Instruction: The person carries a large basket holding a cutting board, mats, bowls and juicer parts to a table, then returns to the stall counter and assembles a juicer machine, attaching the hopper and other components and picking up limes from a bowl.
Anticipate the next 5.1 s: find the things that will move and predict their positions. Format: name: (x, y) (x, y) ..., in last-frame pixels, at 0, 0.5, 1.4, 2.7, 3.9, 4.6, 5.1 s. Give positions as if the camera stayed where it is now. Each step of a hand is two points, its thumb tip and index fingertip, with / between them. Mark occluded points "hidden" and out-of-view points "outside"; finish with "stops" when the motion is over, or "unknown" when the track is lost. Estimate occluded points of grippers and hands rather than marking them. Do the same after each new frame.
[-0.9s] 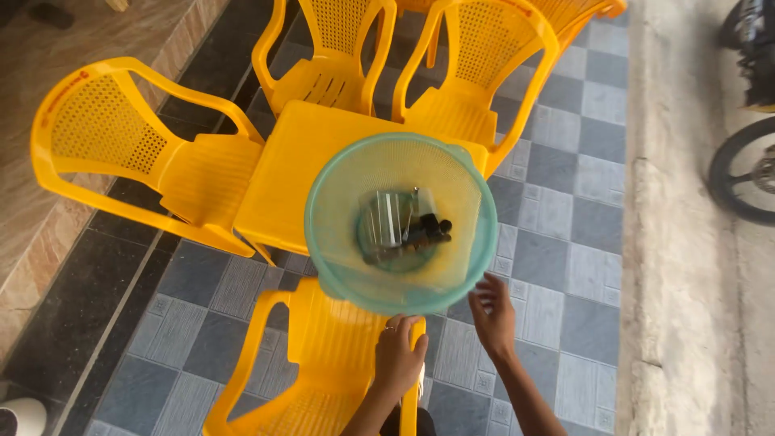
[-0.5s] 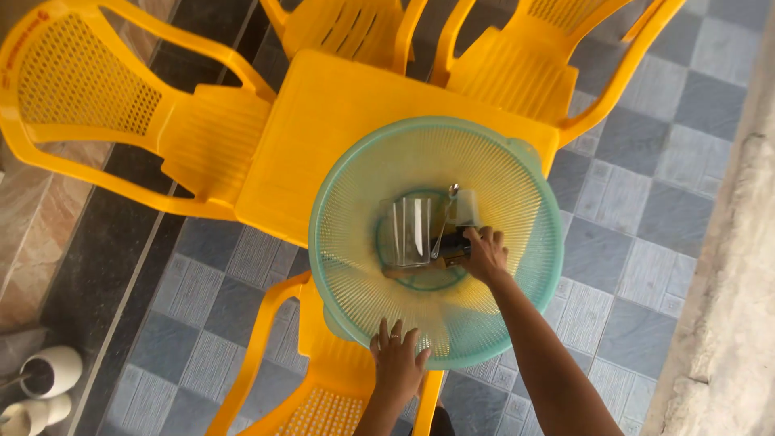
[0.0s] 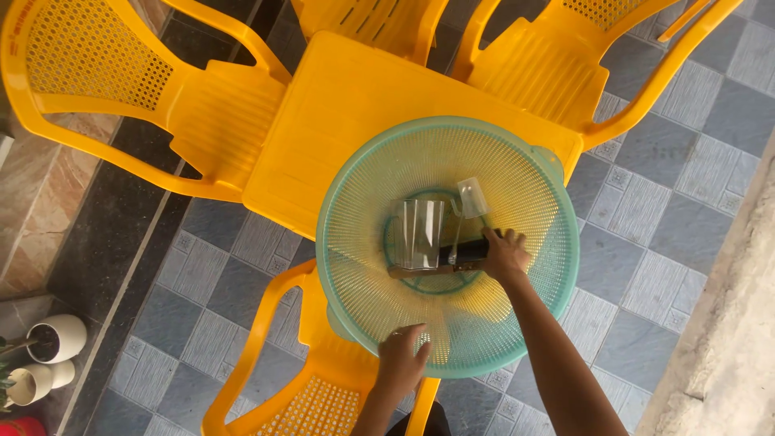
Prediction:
black juicer pusher: (470, 252) (457, 308) outside hidden hidden hidden hidden
small black juicer spout cap: (490, 325) (486, 331) outside outside outside hidden hidden
left hand: (427, 348)/(421, 327) (474, 336)/(460, 304) outside unknown
right hand: (481, 267)/(482, 232) (464, 348)/(472, 297) outside outside outside unknown

